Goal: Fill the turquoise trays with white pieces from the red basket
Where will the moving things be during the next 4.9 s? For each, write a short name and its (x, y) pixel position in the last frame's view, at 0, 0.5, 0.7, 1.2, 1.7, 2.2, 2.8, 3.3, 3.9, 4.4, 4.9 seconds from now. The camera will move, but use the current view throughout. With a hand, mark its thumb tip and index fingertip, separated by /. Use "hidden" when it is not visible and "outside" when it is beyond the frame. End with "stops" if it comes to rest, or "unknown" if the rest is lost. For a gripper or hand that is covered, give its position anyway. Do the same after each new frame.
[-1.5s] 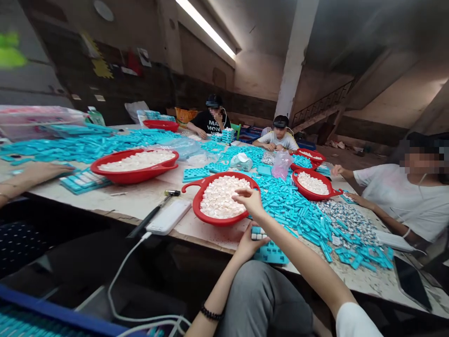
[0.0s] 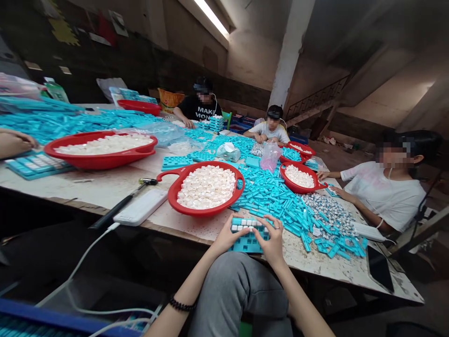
left hand: (250, 228)/(243, 220) (250, 229)/(243, 221) (252, 231)/(243, 222) (253, 232)/(243, 221) (253, 230)/(242, 222) (253, 229)/(243, 222) (248, 221)/(245, 220) (252, 236)/(249, 220) (253, 236)/(246, 224) (250, 228)/(243, 224) (255, 226)/(251, 224)
right hand: (255, 228)/(258, 219) (251, 228)/(261, 221) (251, 228)/(262, 222) (251, 229)/(262, 222) (251, 229)/(262, 223) (251, 228)/(263, 223) (259, 223)/(264, 224) (256, 236)/(267, 226) (253, 233)/(265, 227) (262, 230)/(269, 222) (324, 219)/(323, 219)

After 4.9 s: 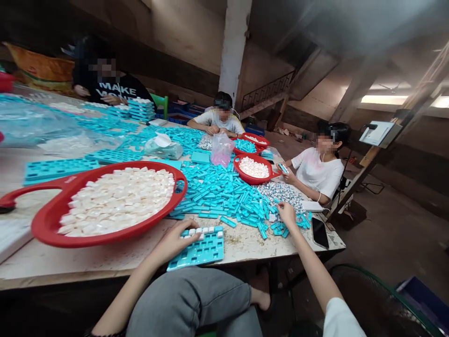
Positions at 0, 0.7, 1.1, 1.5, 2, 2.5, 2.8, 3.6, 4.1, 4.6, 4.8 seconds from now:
small white and blue switch: (276, 206) (238, 228) (206, 236) hidden hidden hidden hidden hidden hidden hidden hidden
right hand: (278, 206)/(277, 206) (239, 222)/(241, 220) (207, 238)/(204, 237) (209, 238)/(204, 238) (212, 236)/(210, 237) (213, 235)/(210, 237) (211, 235)/(210, 236) stops

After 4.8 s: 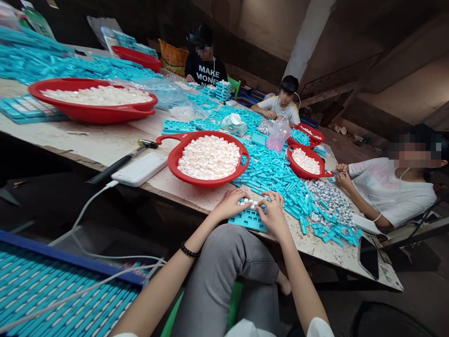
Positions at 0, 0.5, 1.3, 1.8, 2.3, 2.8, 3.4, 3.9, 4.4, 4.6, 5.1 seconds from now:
left hand: (251, 204)/(250, 203) (252, 204)/(250, 203) (223, 161)/(223, 167) (207, 164)/(205, 164) (262, 202)/(260, 202) (263, 206)/(259, 205) (259, 207)/(257, 207) (255, 207)/(254, 208) (257, 220)/(261, 207) (256, 225)/(262, 206) (254, 225)/(262, 207)
right hand: (258, 206)/(257, 209) (258, 206)/(257, 209) (277, 204)/(276, 211) (286, 205)/(284, 203) (276, 206)/(273, 205) (269, 209)/(266, 204) (265, 212)/(257, 202) (260, 218)/(255, 203) stops

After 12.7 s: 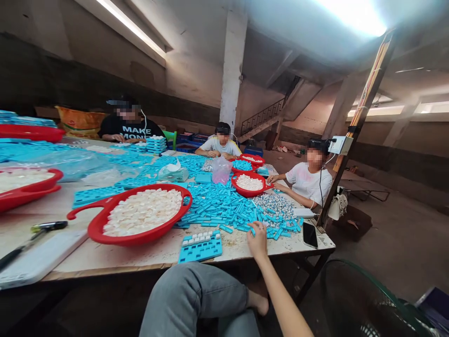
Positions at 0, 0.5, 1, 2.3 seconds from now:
right hand: (253, 230)/(249, 223) (269, 226)/(267, 227) stops

